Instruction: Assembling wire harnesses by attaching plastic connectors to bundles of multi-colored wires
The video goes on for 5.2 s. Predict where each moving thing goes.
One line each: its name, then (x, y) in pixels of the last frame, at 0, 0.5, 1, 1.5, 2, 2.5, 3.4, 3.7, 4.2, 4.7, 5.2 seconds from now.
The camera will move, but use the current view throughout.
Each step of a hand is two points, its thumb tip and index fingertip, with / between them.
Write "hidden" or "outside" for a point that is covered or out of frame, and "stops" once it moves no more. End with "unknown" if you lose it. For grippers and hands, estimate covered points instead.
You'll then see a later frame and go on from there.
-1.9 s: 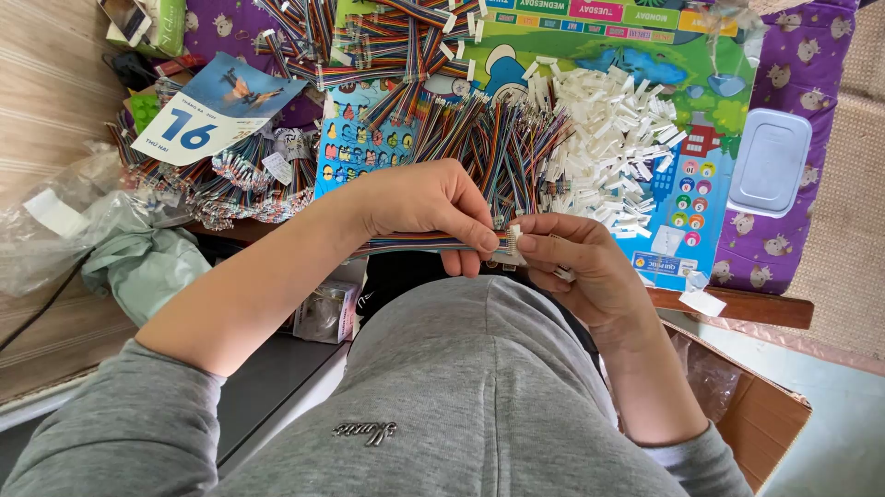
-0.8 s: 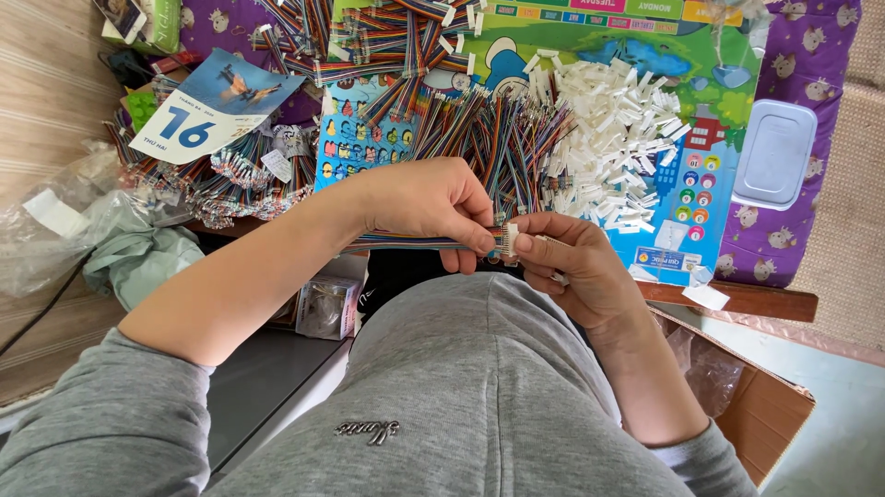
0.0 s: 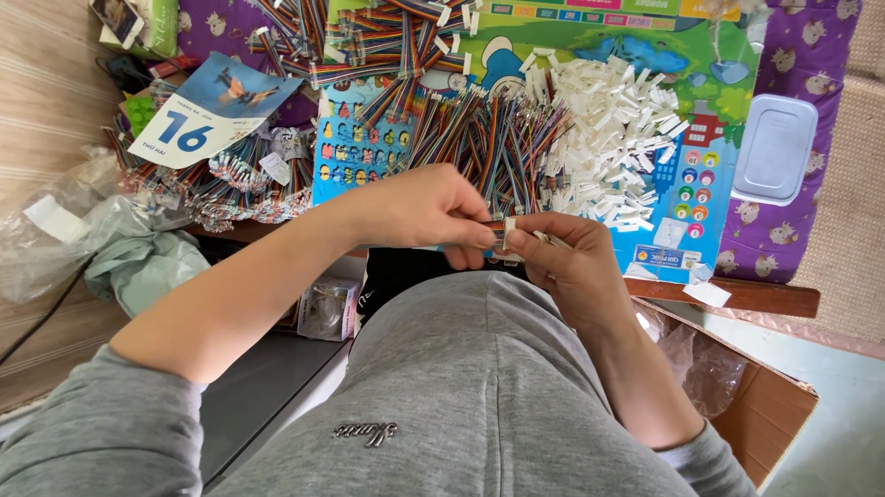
rainbow ribbon cable: (440, 244) (454, 238) (483, 221) (458, 148) hidden hidden hidden hidden hidden hidden hidden
white plastic connector: (509, 232) (508, 227) (512, 218) (503, 148) hidden hidden hidden hidden hidden hidden hidden
rainbow ribbon cable: hidden hidden hidden hidden (490, 158) (509, 185) (485, 171) (471, 176) (478, 240) (482, 237) (461, 233)
handful of white connectors: (543, 239) (543, 240) (547, 228) (554, 237) (560, 246) hidden hidden hidden hidden hidden hidden
left hand: (489, 244)/(496, 254) (482, 237)/(487, 255) (498, 226)/(498, 249) (484, 146)/(478, 169) (495, 180)/(479, 185) (511, 211)/(522, 221) (510, 181)/(517, 184) (488, 108)/(501, 106) (529, 208)/(530, 210) (524, 204)/(525, 205) (541, 200)/(539, 204)
right hand: (509, 238)/(508, 227) (504, 233)/(505, 226) (509, 222)/(510, 213) (529, 195)/(520, 197) (549, 190)/(531, 195) (513, 243)/(522, 259) (497, 250)/(493, 255) (499, 255)/(492, 271) (543, 156)/(524, 184) (554, 160)/(539, 184) (555, 156)/(542, 186)

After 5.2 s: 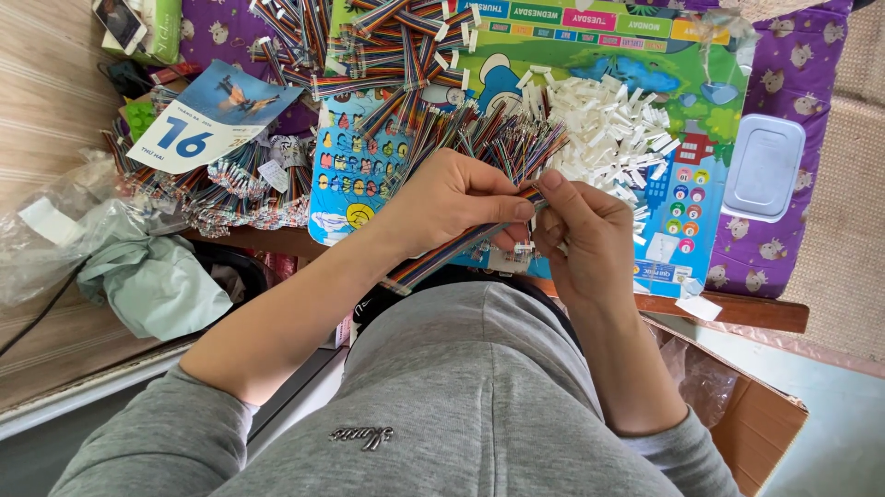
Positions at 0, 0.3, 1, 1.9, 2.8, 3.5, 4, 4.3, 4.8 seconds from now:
rainbow ribbon cable: (456, 246) (457, 246) (459, 240) (425, 263) (444, 245) (451, 245) (447, 246) (452, 254) (456, 251)
white plastic connector: hidden hidden hidden (479, 224) (525, 233) (538, 249) (533, 245) (533, 246) (525, 241)
handful of white connectors: hidden hidden (554, 246) (519, 247) (577, 261) (590, 278) (583, 250) (581, 248) (573, 248)
left hand: (535, 215)/(532, 219) (534, 213)/(533, 223) (515, 214)/(518, 223) (479, 242)/(482, 244) (512, 244)/(507, 247) (520, 255)/(521, 256) (513, 255)/(517, 258) (515, 259)/(517, 265) (510, 250)/(515, 265)
right hand: (549, 172)/(536, 201) (556, 175)/(530, 192) (579, 210)/(523, 174) (491, 230)/(485, 221) (535, 240)/(527, 220) (549, 256)/(540, 235) (539, 250)/(532, 235) (536, 251)/(532, 241) (530, 243)/(528, 235)

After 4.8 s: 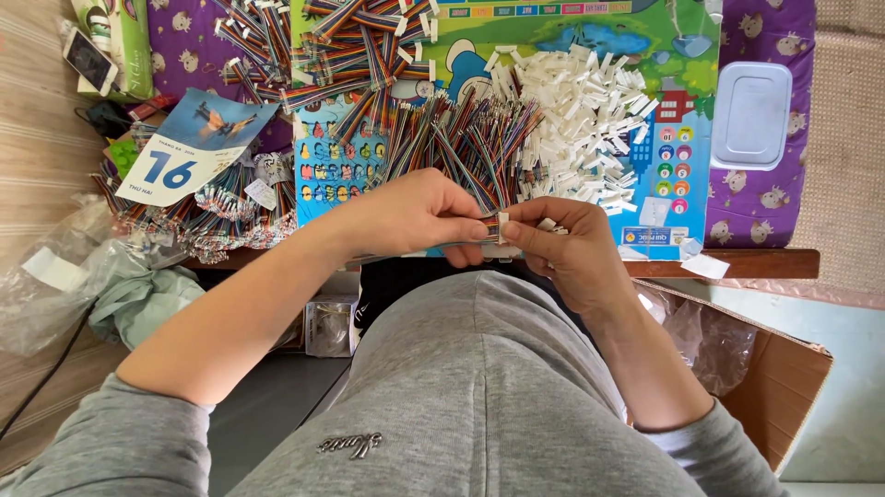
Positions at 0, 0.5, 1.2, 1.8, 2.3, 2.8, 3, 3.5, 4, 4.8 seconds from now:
rainbow ribbon cable: (431, 246) (445, 243) (460, 222) (372, 53) hidden hidden hidden hidden hidden hidden
rainbow ribbon cable: hidden hidden hidden hidden hidden (406, 146) (407, 146) (446, 205) (459, 149) (440, 177)
handful of white connectors: (550, 226) (540, 228) (531, 226) (567, 223) (548, 234) (528, 245) (520, 249) hidden hidden hidden
left hand: (483, 237)/(491, 252) (479, 230)/(475, 252) (473, 235)/(461, 254) (404, 74)/(400, 42) (428, 232)/(409, 192) (392, 183)/(386, 193) (392, 148)/(395, 175) (409, 147)/(427, 166) (464, 186)/(455, 194) (446, 155)/(461, 155)
right hand: (506, 228)/(505, 220) (492, 227)/(491, 220) (488, 222)/(488, 220) (563, 163)/(535, 186) (515, 202)/(508, 220) (490, 205)/(484, 225) (481, 201)/(468, 217) (467, 248)/(487, 271) (475, 226)/(459, 230) (468, 253)/(466, 261)

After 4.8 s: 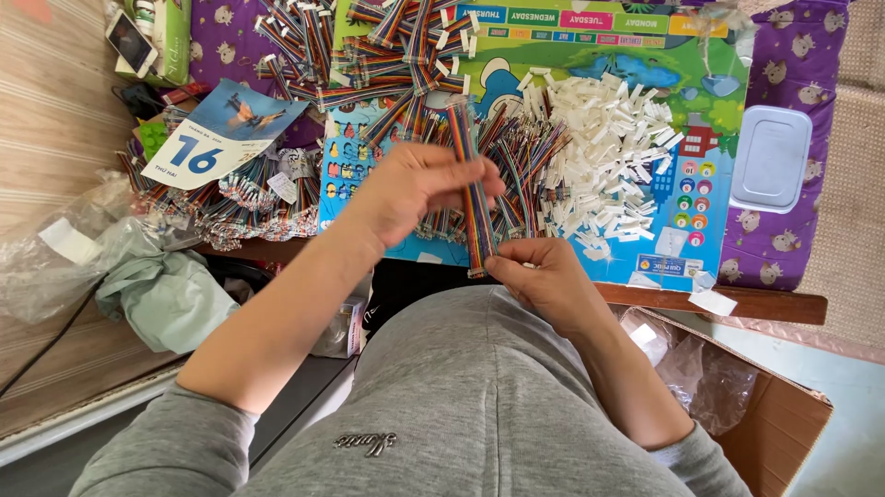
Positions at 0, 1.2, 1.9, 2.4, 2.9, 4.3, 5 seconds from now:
rainbow ribbon cable: (472, 186) (456, 240) (454, 256) (446, 254) (434, 255) (419, 251) (419, 248)
white plastic connector: hidden hidden (521, 217) (518, 230) (518, 233) (507, 251) (503, 251)
handful of white connectors: hidden hidden (549, 244) (525, 261) (544, 258) (558, 249) (549, 247)
left hand: (483, 166)/(496, 167) (521, 200)/(516, 205) (511, 247)/(515, 248) (508, 243)/(509, 247) (500, 256)/(500, 258) (486, 261)/(492, 261) (483, 262)/(488, 261)
right hand: (490, 264)/(486, 271) (527, 164)/(515, 176) (530, 222)/(514, 199) (512, 237)/(499, 227) (526, 231)/(518, 225) (512, 251)/(507, 238) (507, 250)/(503, 239)

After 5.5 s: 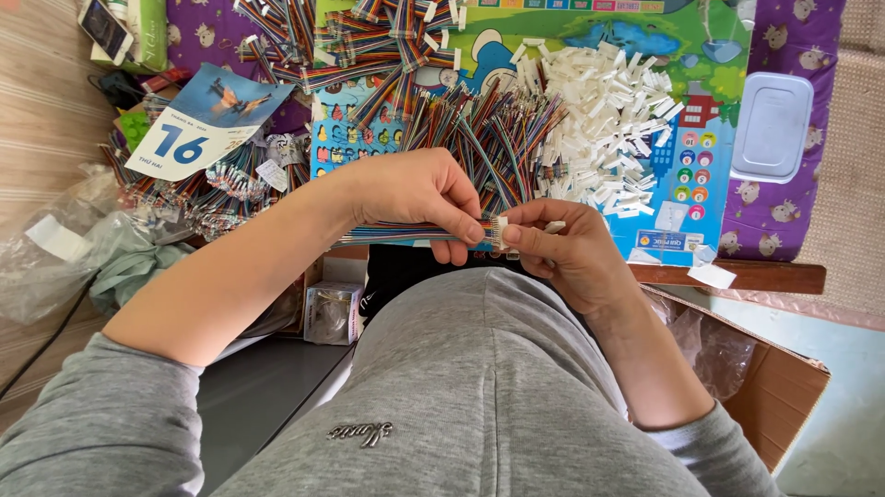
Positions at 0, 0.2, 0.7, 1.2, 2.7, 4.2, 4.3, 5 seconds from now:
rainbow ribbon cable: (412, 232) (414, 235) (415, 236) (420, 249) (451, 238) hidden hidden hidden
rainbow ribbon cable: hidden hidden hidden hidden hidden (417, 142) (405, 148) (490, 192)
handful of white connectors: (553, 228) (550, 228) (548, 228) (540, 236) (539, 237) (536, 235) (525, 236) (532, 251)
left hand: (480, 242)/(484, 241) (479, 246)/(487, 244) (477, 242)/(485, 240) (480, 247)/(490, 250) (481, 229)/(482, 247) (423, 168)/(407, 181) (435, 162)/(417, 179) (426, 141)/(453, 172)
right hand: (506, 233)/(503, 224) (506, 231)/(501, 225) (500, 233)/(503, 222) (492, 234)/(494, 226) (499, 227)/(499, 219) (527, 193)/(512, 194) (508, 195)/(491, 201) (505, 221)/(499, 242)

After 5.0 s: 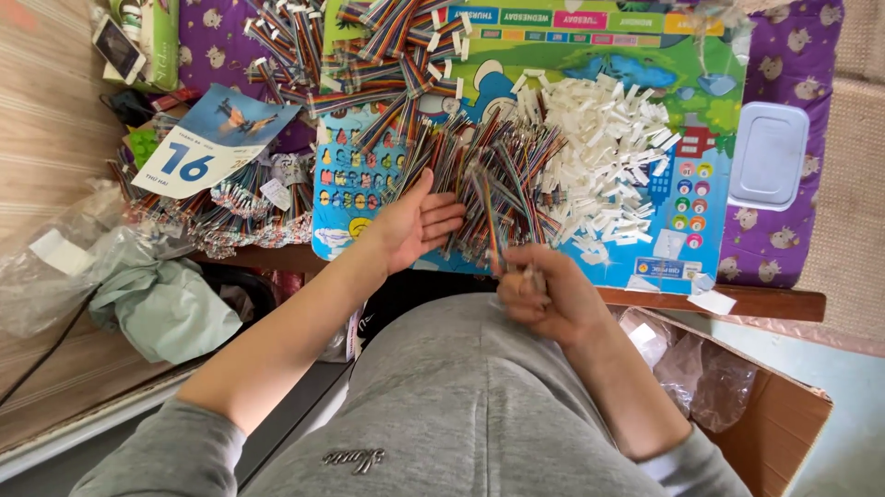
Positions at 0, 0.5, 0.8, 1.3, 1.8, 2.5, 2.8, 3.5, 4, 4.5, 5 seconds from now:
rainbow ribbon cable: (491, 221) (488, 218) (472, 240) (478, 171) (482, 174) (486, 192) (464, 202) (473, 263) (459, 261) (449, 274) (457, 283)
white plastic connector: hidden hidden hidden hidden hidden hidden hidden hidden hidden (529, 226) (525, 266)
handful of white connectors: (532, 280) hidden hidden hidden hidden hidden hidden hidden hidden (550, 259) (548, 293)
left hand: (429, 168)/(455, 196) (450, 195)/(462, 194) (471, 209)/(481, 202) (520, 230)/(525, 226) (520, 226)/(521, 227) (504, 201)/(513, 204) (471, 132)/(485, 141) (517, 232)/(508, 231) (520, 232)/(518, 232) (503, 260)/(508, 263) (513, 276)/(518, 280)
right hand: (505, 250)/(500, 271) (531, 281)/(535, 300) (539, 303)/(534, 304) (512, 243)/(511, 249) (512, 242)/(510, 254) (502, 264)/(505, 278) (493, 270)/(488, 283) (530, 191)/(509, 203) (530, 187)/(514, 200) (531, 236)/(513, 212) (518, 268)/(508, 256)

